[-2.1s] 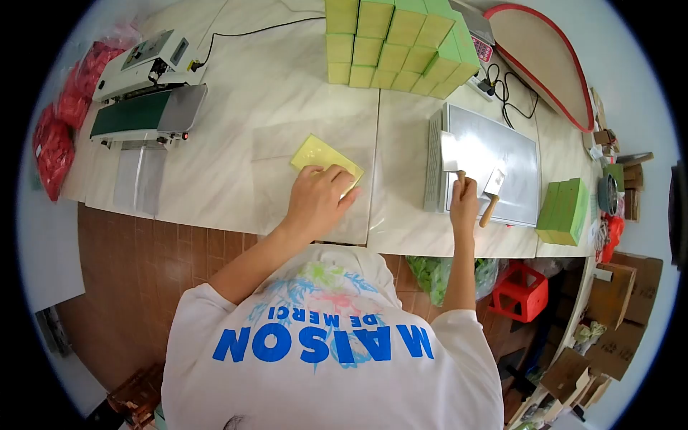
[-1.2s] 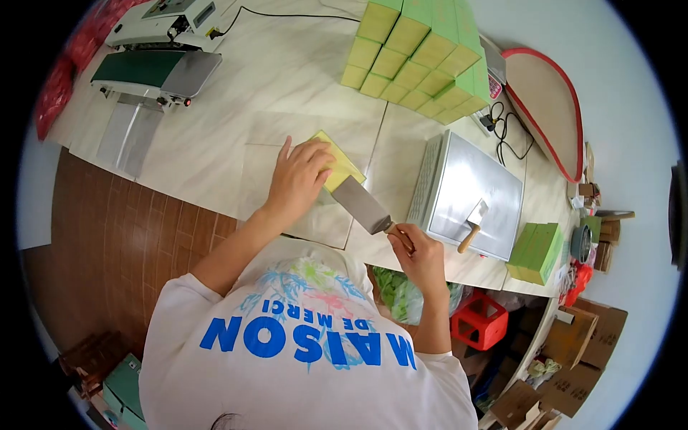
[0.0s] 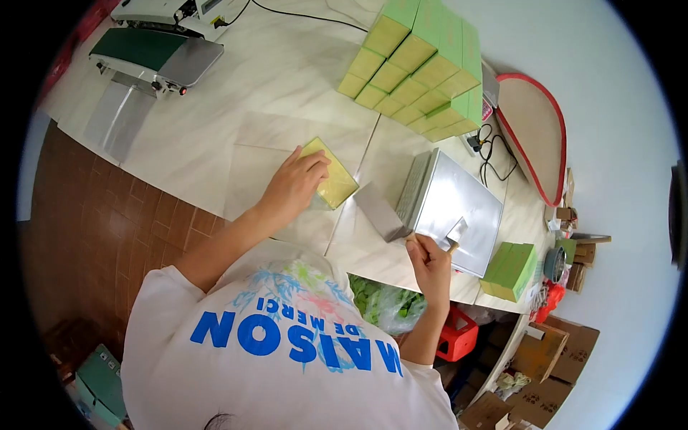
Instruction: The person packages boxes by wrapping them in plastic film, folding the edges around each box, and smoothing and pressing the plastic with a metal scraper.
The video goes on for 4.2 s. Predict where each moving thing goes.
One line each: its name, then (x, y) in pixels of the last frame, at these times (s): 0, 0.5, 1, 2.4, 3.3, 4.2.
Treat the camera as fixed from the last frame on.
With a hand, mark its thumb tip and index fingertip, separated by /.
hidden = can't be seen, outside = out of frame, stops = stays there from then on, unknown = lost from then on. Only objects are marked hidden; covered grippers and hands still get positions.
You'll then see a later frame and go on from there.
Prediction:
green and yellow box in plastic film: (331, 174) (312, 175) (328, 179) (327, 181) (313, 175) (313, 176)
metal scraper with wooden handle: (391, 224) (353, 200) (336, 200) (316, 213) (333, 195) (336, 201)
left hand: (318, 179)/(319, 179) (284, 156)/(296, 152) (317, 192)/(323, 187) (326, 172)/(325, 168) (283, 126)/(323, 140) (283, 125)/(325, 139)
right hand: (406, 244)/(411, 236) (372, 222)/(376, 214) (357, 219)/(360, 209) (335, 234)/(340, 227) (354, 219)/(358, 210) (363, 221)/(365, 217)

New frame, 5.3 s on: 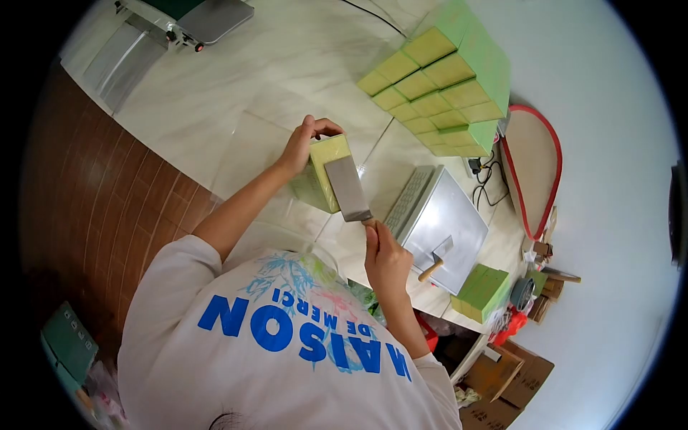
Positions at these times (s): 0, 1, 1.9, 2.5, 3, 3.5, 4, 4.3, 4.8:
green and yellow box in plastic film: (328, 173) (335, 172) (320, 165) (317, 152) (320, 139) (345, 156) (359, 164) (372, 167) (381, 175)
metal scraper with wooden handle: (354, 204) (342, 197) (435, 231) (430, 238) stops
left hand: (310, 114)/(341, 137) (311, 113)/(340, 134) (298, 117)/(321, 132) (285, 177)/(296, 196) (294, 91)/(312, 85) (324, 127)/(335, 116) (348, 127)/(345, 119) (359, 114)/(358, 110) (371, 205)/(377, 202)
right hand: (371, 228)/(373, 226) (354, 219)/(363, 227) (419, 231)/(436, 233) (317, 182)/(361, 137) (329, 219)/(371, 192) (332, 191)/(373, 172) (362, 202)/(377, 195) (393, 201)/(403, 206) (450, 257)/(448, 259)

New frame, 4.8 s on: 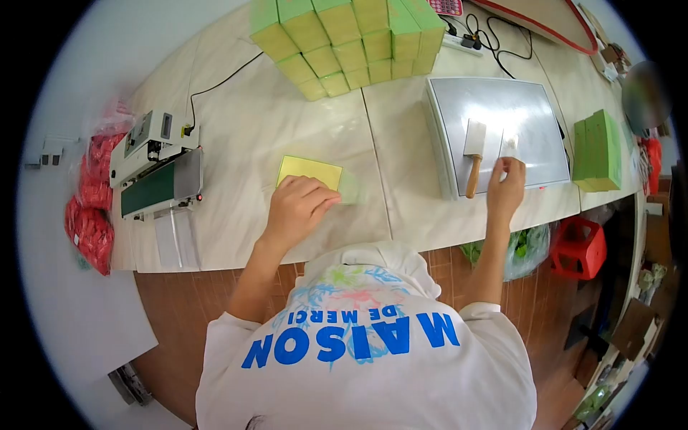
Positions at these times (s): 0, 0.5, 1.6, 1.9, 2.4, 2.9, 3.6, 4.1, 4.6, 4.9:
green and yellow box in plastic film: (313, 177) (336, 182) (315, 179) (313, 175) (306, 176) (306, 173) (316, 171) (314, 178) stops
metal scraper with wooden handle: (509, 157) (507, 160) (376, 200) (368, 200) (352, 196) (350, 193) (363, 215) (354, 188) (344, 181) (343, 179)
left hand: (332, 203)/(333, 197) (329, 161)/(328, 158) (317, 173)/(309, 177) (326, 192)/(317, 185) (307, 206)/(306, 200) (305, 196)/(300, 191) (309, 175)/(308, 171) (302, 169)/(300, 164) (311, 161)/(308, 158) (304, 172)/(302, 171)
right hand: (498, 160)/(500, 162) (508, 175)/(515, 181) (402, 210)/(410, 207) (387, 210)/(395, 206) (369, 205)/(372, 201) (366, 205)/(371, 197) (383, 224)/(391, 216) (372, 198)/(381, 194) (363, 188)/(373, 186) (361, 188)/(369, 186)

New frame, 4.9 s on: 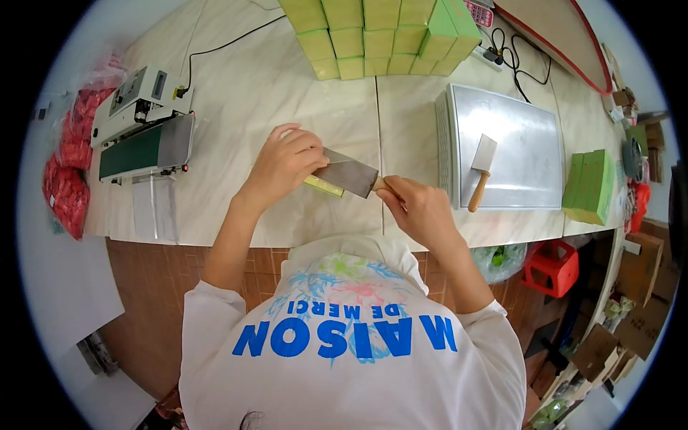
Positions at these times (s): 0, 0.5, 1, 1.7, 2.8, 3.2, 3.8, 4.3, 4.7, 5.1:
green and yellow box in plastic film: (326, 176) (316, 166) (358, 139) (393, 156) (305, 187) (297, 180) stops
metal scraper with wooden handle: (482, 171) (482, 171) (482, 171) (482, 171) (481, 170) (453, 159) (363, 227) (345, 205) (345, 202) (372, 187)
metal scraper with wooden handle: (362, 180) (517, 171) (512, 182) stops
left hand: (319, 164)/(318, 163) (298, 187)/(283, 136) (361, 159)/(329, 126) (353, 143)/(361, 133) (295, 186)/(292, 187) (320, 202)/(312, 199) (300, 189)/(294, 187) (296, 185)/(296, 183) (297, 185)/(296, 180) (292, 189)/(291, 185)
right hand: (382, 193)/(389, 191) (521, 177)/(520, 185) (447, 176)/(465, 159) (385, 193)/(425, 167) (481, 182)/(492, 184) (462, 180)/(466, 179) (385, 244)/(390, 234) (367, 225)/(372, 217) (369, 222)/(374, 214) (395, 206)/(397, 197)

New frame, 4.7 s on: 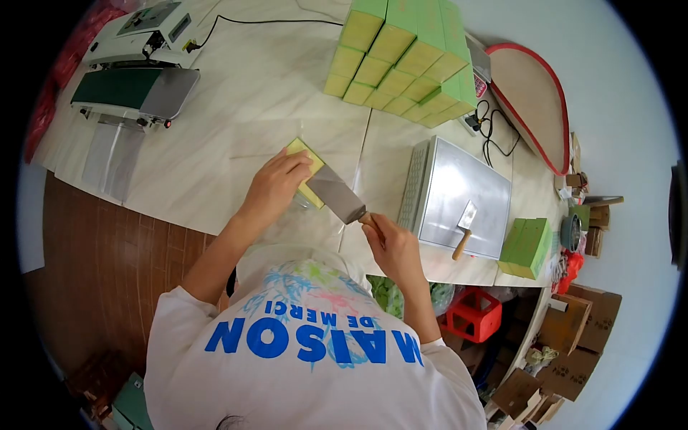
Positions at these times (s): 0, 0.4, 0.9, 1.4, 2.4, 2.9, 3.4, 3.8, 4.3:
green and yellow box in plastic film: (307, 170) (312, 174) (293, 176) (302, 180) (311, 179) (305, 170) (299, 176) stops
metal scraper with wooden handle: (346, 205) (367, 198) (313, 186) (295, 195) (312, 224) (296, 194) (301, 185) (330, 216) (332, 214)
left hand: (303, 178)/(305, 173) (302, 179)/(301, 175) (271, 183)/(293, 163) (299, 186)/(302, 183) (309, 173)/(303, 168) (299, 138)/(307, 135) (261, 139)/(305, 137) stops
right hand: (367, 228)/(371, 222) (394, 219)/(393, 212) (346, 209)/(347, 201) (333, 212)/(332, 205) (354, 241)/(355, 230) (336, 213)/(337, 203) (337, 204)/(339, 197) (363, 238)/(364, 232) (369, 236)/(369, 228)

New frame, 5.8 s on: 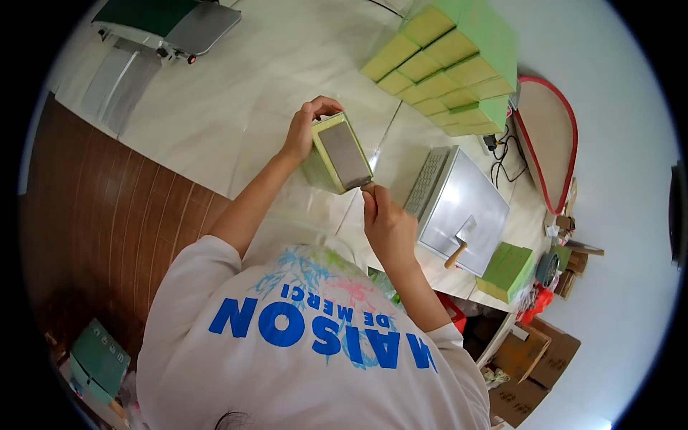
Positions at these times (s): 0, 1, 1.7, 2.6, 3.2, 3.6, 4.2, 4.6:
green and yellow box in plastic film: (339, 154) (318, 144) (367, 149) (499, 81) (501, 121) stops
metal scraper with wooden handle: (353, 171) (444, 224) stops
left hand: (308, 100)/(340, 111) (306, 98)/(332, 109) (397, 133)/(384, 98) (353, 168)/(352, 159) (308, 166)/(311, 160) (337, 182)/(339, 175) (381, 196)/(378, 195) (404, 185)/(400, 184)
right hand: (365, 192)/(373, 198) (440, 232)/(452, 233) (400, 184)/(403, 166) (522, 82)/(522, 78) (415, 199)/(419, 191) (466, 260)/(484, 263) (511, 273)/(525, 287) (510, 272)/(521, 282)

